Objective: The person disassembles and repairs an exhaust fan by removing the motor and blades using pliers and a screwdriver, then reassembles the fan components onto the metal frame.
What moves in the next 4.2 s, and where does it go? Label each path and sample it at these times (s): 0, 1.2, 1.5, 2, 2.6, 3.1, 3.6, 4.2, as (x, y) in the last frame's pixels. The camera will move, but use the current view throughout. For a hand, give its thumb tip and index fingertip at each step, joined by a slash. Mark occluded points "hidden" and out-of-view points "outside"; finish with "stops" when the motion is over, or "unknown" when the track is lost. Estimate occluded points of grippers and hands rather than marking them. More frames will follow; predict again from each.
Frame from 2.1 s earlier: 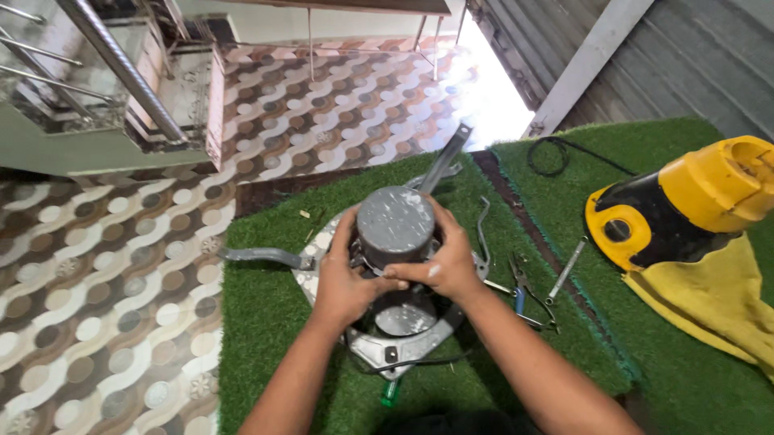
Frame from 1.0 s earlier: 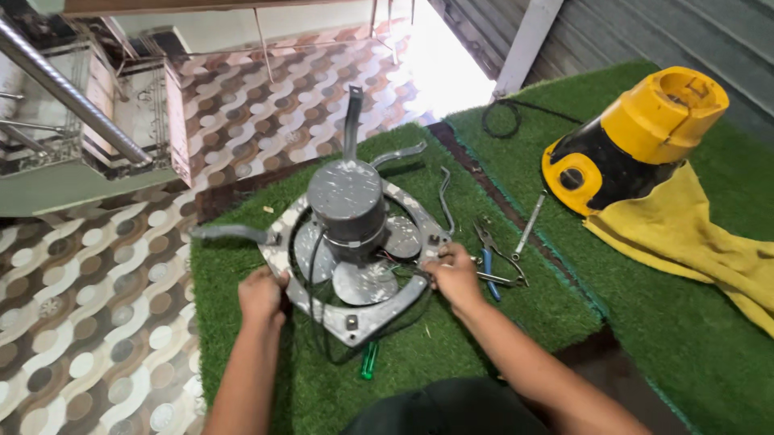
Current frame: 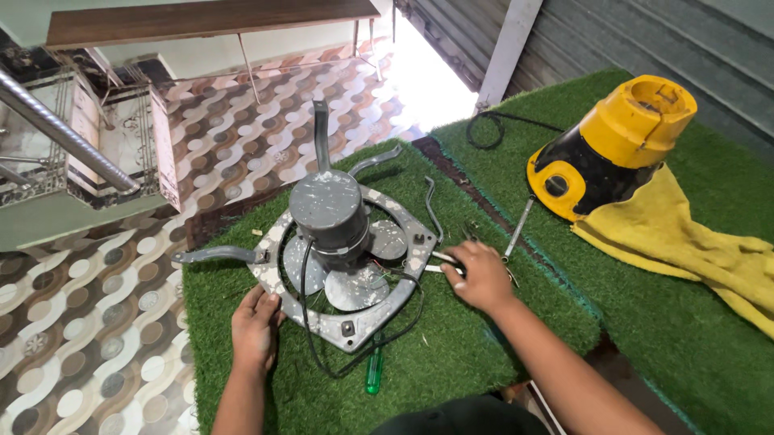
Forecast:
grey motor mounting arm: (322, 135) (322, 135) (322, 135) (322, 135) (329, 124) (300, 132) (257, 198) (341, 250)
long offset ring wrench: (450, 260) (533, 244) (542, 259) stops
left hand: (274, 297)/(272, 281) (273, 296)/(269, 281) (274, 296)/(270, 281) (283, 288)/(273, 274) (295, 130)/(319, 135) (275, 134)/(294, 138) (226, 236)/(233, 226) (336, 302)/(331, 278)
right hand: (445, 267)/(448, 252) (545, 257)/(550, 247) (491, 256)/(492, 242) (432, 243)/(434, 224) (431, 257)/(430, 236) (433, 254)/(430, 234) (433, 256)/(431, 234) (450, 270)/(444, 258)

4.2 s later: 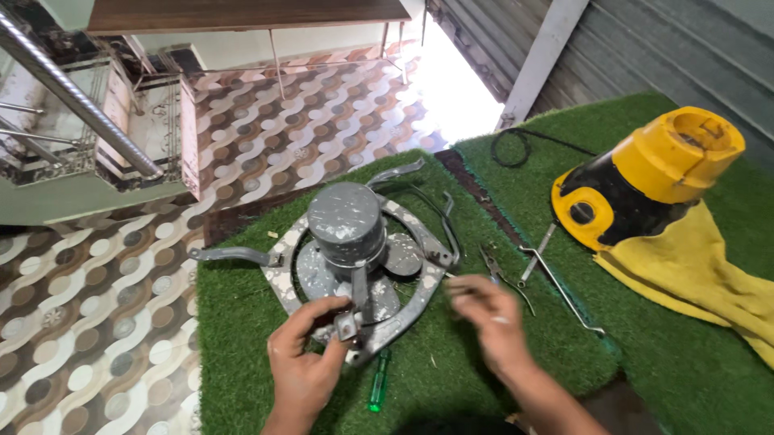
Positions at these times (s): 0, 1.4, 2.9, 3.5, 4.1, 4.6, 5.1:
grey fan motor with blades: (347, 226) (362, 238) stops
grey motor mounting arm: (357, 302) (434, 242) (432, 243) (432, 243) (431, 243) (402, 267) (395, 275)
left hand: (346, 326)/(343, 302) (387, 234)/(367, 189) stops
right hand: (465, 299)/(460, 286) (436, 235)/(437, 227) (391, 265)/(395, 258) (389, 263)/(394, 255) (430, 254)/(415, 252) (409, 254)/(399, 265) (415, 256)/(397, 279)

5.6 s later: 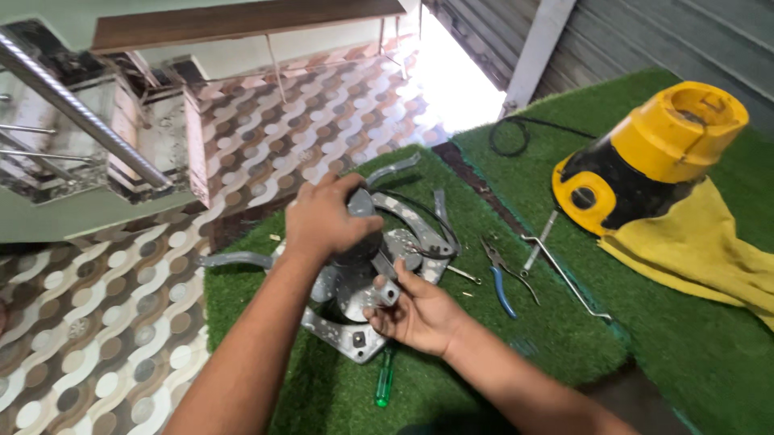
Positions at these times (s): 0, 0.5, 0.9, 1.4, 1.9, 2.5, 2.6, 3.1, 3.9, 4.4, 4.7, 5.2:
grey fan motor with blades: (357, 230) (357, 234) (337, 211) (344, 224) (345, 220) (335, 218) stops
grey motor mounting arm: (385, 278) (396, 277) (394, 292) (360, 302) (428, 275) (429, 227) (431, 224) (419, 221) (424, 219) (424, 220) (420, 221) (432, 248)
left hand: (380, 227)/(360, 182) (379, 225)/(357, 183) (374, 260)/(398, 221) (383, 289)/(378, 279) (428, 294)/(441, 257) (411, 249)/(422, 210) (404, 249)/(415, 224) (401, 248)/(412, 226) (404, 242)/(416, 220) (403, 239)/(413, 217) (402, 242)/(412, 220) (399, 236)/(422, 216)
right hand: (404, 262)/(385, 283) (391, 255)/(384, 262) (389, 266)/(387, 255) (377, 272)/(383, 262) (409, 249)/(406, 244) (389, 256)/(395, 253) (389, 254)/(395, 251) (393, 252)/(396, 243) (400, 249)/(399, 242) (401, 247)/(400, 240) (400, 246)/(401, 243) (416, 242)/(404, 243)

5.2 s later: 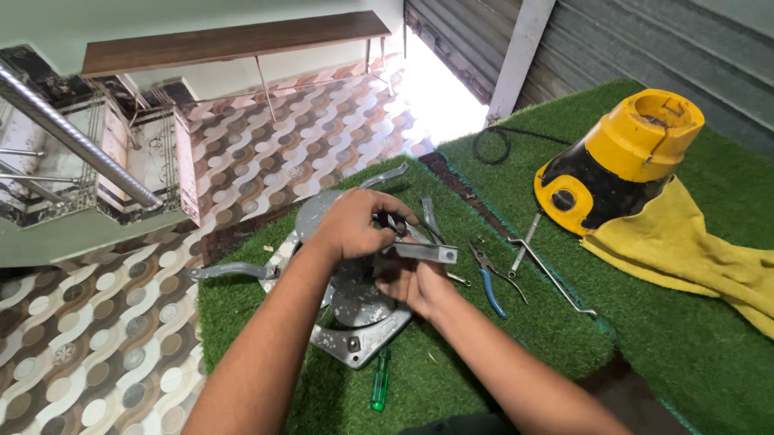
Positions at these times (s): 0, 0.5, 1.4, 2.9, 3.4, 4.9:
grey fan motor with blades: (323, 219) (318, 220) (343, 240) (344, 227) (344, 228) (330, 224)
grey motor mounting arm: (420, 251) (393, 290) (351, 318) (349, 306) (352, 305) (346, 316)
left hand: (387, 238)/(408, 219) (386, 228)/(402, 212) (369, 219)/(356, 200) (351, 202)/(338, 179) (351, 199)/(337, 177) (346, 282)/(335, 263)
right hand: (403, 246)/(392, 248) (377, 264)/(374, 263) (346, 325)/(345, 308) (343, 302)/(339, 279) (346, 300)/(343, 278) (373, 282)/(373, 274)

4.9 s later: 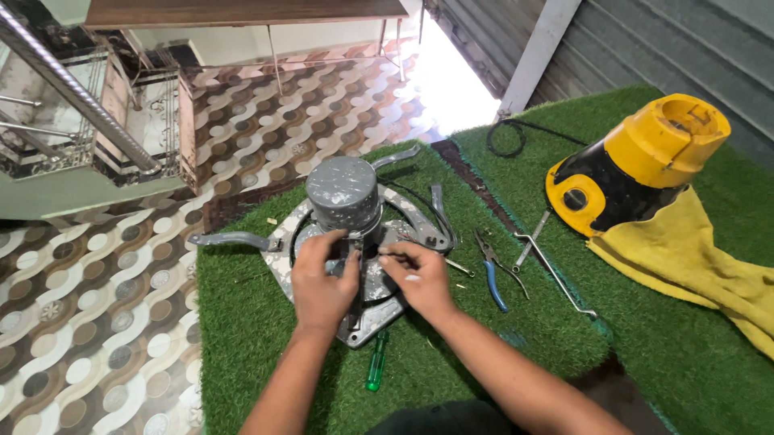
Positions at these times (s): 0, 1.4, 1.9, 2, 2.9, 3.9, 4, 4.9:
grey fan motor with blades: (345, 198) (345, 198) (345, 198) (345, 198) (354, 205) stops
left hand: (357, 257)/(349, 237) (355, 249)/(351, 237) (357, 250)/(349, 242) (357, 252)/(351, 243) (356, 186)/(348, 159) (382, 189)/(368, 163) stops
right hand: (383, 260)/(383, 252) (372, 249)/(370, 242) (377, 254)/(375, 248) (377, 255)/(375, 249) (354, 258)/(369, 256) (354, 250)/(369, 262) stops

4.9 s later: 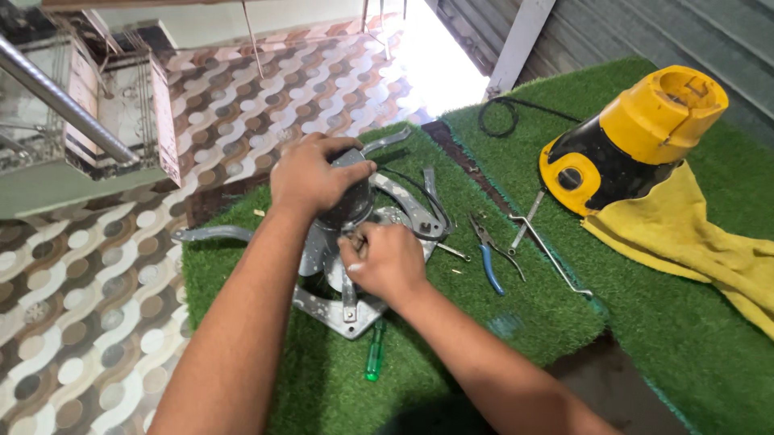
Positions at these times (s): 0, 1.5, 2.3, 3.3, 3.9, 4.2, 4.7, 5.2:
long offset ring wrench: (549, 255) (549, 255) (549, 255) (549, 255) (543, 224) (462, 219) (395, 259) (384, 245)
right hand: (345, 240)/(361, 250) (343, 233)/(356, 241) (340, 239)/(357, 246) (392, 232)/(396, 233) (536, 239)/(541, 234) (475, 223)/(468, 215) (404, 268)/(400, 254) (392, 252)/(383, 241)

